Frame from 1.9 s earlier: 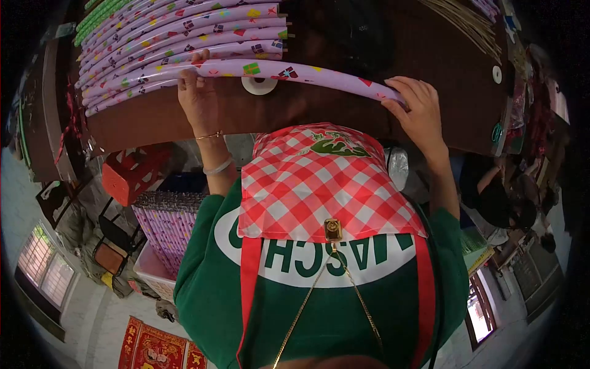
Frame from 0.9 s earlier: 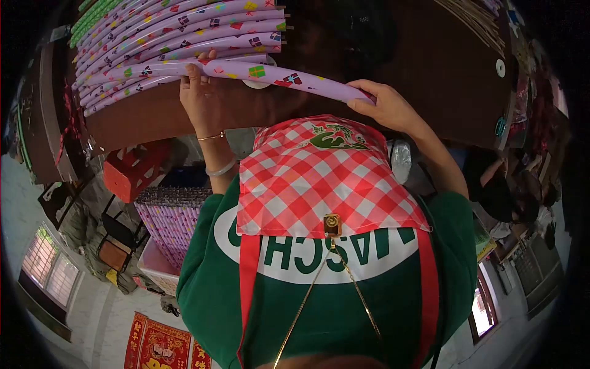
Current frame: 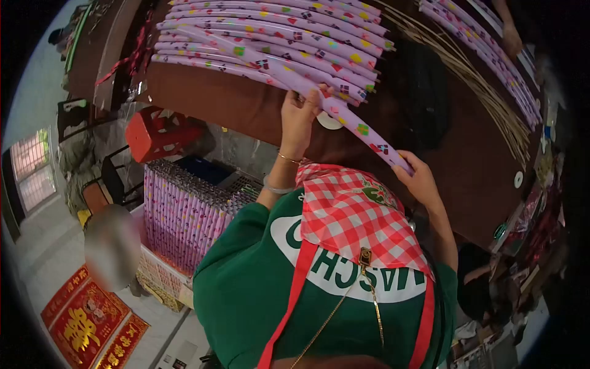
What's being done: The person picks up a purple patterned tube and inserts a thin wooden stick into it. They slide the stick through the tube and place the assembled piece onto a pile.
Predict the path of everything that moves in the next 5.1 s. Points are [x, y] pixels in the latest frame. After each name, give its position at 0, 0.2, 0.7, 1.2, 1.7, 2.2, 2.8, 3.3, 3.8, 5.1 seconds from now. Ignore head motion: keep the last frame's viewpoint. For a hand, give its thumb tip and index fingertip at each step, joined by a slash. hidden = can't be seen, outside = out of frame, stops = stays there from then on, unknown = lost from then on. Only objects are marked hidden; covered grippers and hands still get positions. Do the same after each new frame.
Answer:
purple patterned paper tube: [300, 85] [302, 82] [312, 84] [314, 93] [316, 93] [331, 94] [328, 92] [297, 21] [276, 11] hidden
left hand: [314, 90]/[314, 84] [317, 92]/[319, 85] [297, 75]/[298, 72] [268, 67]/[280, 63] [268, 74]/[283, 64] [282, 76]/[295, 60] [236, 53]/[247, 46] [243, 67]/[222, 73] [243, 67]/[223, 74] [230, 73]/[211, 84]
right hand: [394, 169]/[394, 155] [404, 175]/[404, 158] [416, 188]/[413, 174] [423, 194]/[419, 182] [426, 194]/[426, 180] [430, 199]/[427, 185] [434, 197]/[430, 184] [357, 52]/[358, 35] [385, 26]/[381, 27] [485, 129]/[488, 121]

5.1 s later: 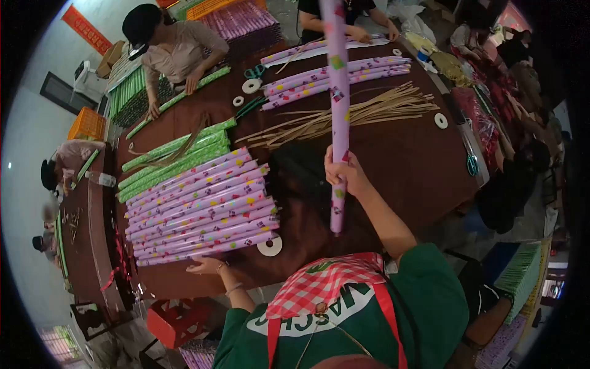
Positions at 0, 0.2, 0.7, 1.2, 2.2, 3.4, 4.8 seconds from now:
purple patterned paper tube: [339, 101] [228, 169] [234, 212] [242, 219] [259, 230] [263, 235] [243, 237]
left hand: [192, 257]/[187, 270] [237, 228]/[227, 215] [295, 239]/[286, 221] [277, 228]/[268, 224] [249, 232]/[246, 230] [227, 240]/[229, 227] [178, 249]/[180, 248]
right hand: [331, 168]/[330, 159] [312, 226]/[305, 212] [315, 254]/[308, 245] [321, 253]/[316, 235] [342, 246]/[334, 232] [354, 230]/[339, 221] [332, 228]/[326, 213]

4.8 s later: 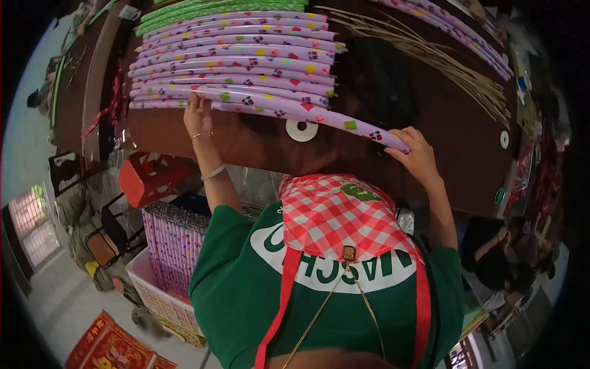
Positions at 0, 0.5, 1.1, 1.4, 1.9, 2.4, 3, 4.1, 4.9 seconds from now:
purple patterned paper tube: [281, 106] [231, 73] [235, 74] [235, 74] hidden hidden hidden hidden hidden
purple patterned paper tube: hidden hidden [442, 27] [445, 29] [484, 81] [363, 44] [320, 66] [307, 75] [308, 74]
left hand: [189, 94]/[192, 93] [193, 70]/[179, 72] [190, 75]/[175, 77] [190, 72]/[173, 77] [301, 62]/[301, 46] [379, 94]/[384, 75] [354, 105]/[349, 86] [351, 117]/[348, 92] [349, 120]/[350, 100]
right hand: [390, 152]/[393, 132] [315, 91]/[318, 74] [429, 12]/[423, 22] [436, 19]/[429, 25] [447, 89]/[449, 83] [396, 163]/[376, 151] [370, 151]/[373, 131] [377, 156]/[382, 132] [380, 159]/[383, 135]

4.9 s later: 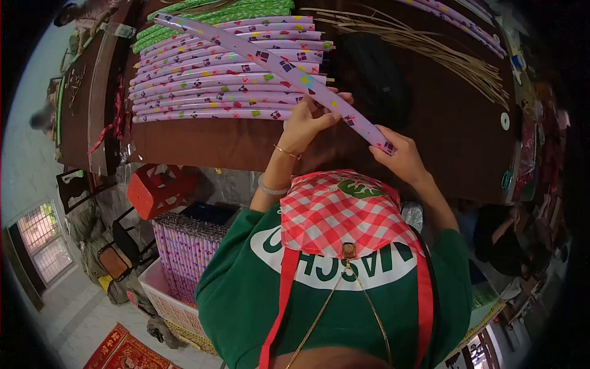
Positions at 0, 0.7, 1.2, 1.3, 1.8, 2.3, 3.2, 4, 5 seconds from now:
purple patterned paper tube: [295, 74] [292, 76] [285, 78] [283, 77] [277, 75] [274, 80] [269, 82] [271, 89] [283, 82]
left hand: [338, 113]/[338, 94] [332, 107]/[330, 84] [307, 88]/[308, 73] [305, 87]/[310, 75] [298, 89]/[307, 74] [268, 80]/[269, 62] [253, 83]/[253, 61] [223, 74]/[227, 61] [189, 63]/[202, 49]
right hand: [374, 149]/[376, 125] [377, 152]/[380, 128] [377, 154]/[380, 130] [377, 154]/[380, 131] [381, 155]/[383, 132] [383, 158]/[383, 135] [386, 161]/[387, 138] [389, 162]/[388, 141] [405, 166]/[405, 148]

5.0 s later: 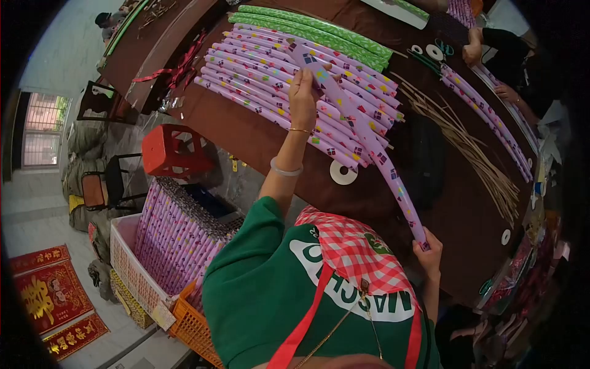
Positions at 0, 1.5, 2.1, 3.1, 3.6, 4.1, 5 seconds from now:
purple patterned paper tube: [364, 132] [367, 145] [372, 149] [354, 151] [359, 151] [358, 142] [319, 65]
left hand: [304, 69]/[319, 65] [373, 138]/[377, 143] [359, 123]/[362, 127] [303, 87]/[313, 88] [302, 86]/[314, 90] [296, 82]/[317, 85] [295, 54]/[284, 56]
right hand: [416, 243]/[422, 228] [402, 229]/[407, 216] [392, 197]/[384, 203] [402, 231]/[393, 230] [415, 232]/[402, 224] [412, 225]/[408, 211] [390, 111]/[392, 99]

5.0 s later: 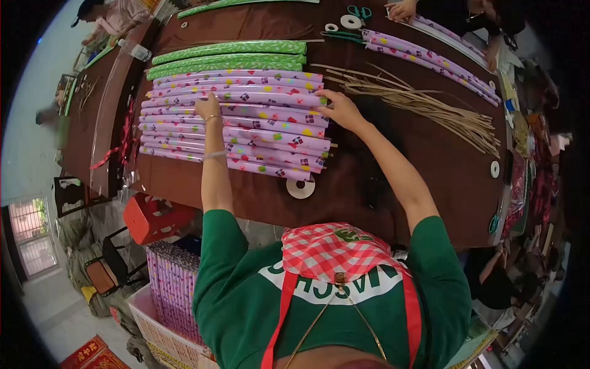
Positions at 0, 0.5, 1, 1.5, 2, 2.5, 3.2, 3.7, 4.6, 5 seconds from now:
purple patterned paper tube: [235, 95] [254, 86] hidden hidden hidden hidden hidden hidden hidden hidden
purple patterned paper tube: hidden hidden [440, 68] [439, 70] [442, 70] [477, 114] [308, 121] [292, 129] [320, 124] [307, 150]
left hand: [212, 91]/[204, 97] [236, 97]/[230, 91] [233, 99]/[230, 96] [232, 99]/[224, 95] [245, 117]/[240, 107] [334, 124]/[336, 110] [334, 160]/[342, 146] [316, 159]/[317, 140] [358, 178]/[363, 162] [339, 174]/[341, 152]
right hand: [318, 110]/[317, 96] [338, 106]/[336, 100] [426, 49]/[418, 63] [427, 50]/[418, 59] [434, 53]/[424, 58] [437, 134]/[441, 130] [364, 226]/[366, 201] [370, 226]/[380, 203] [375, 231]/[378, 214] [395, 216]/[406, 205]

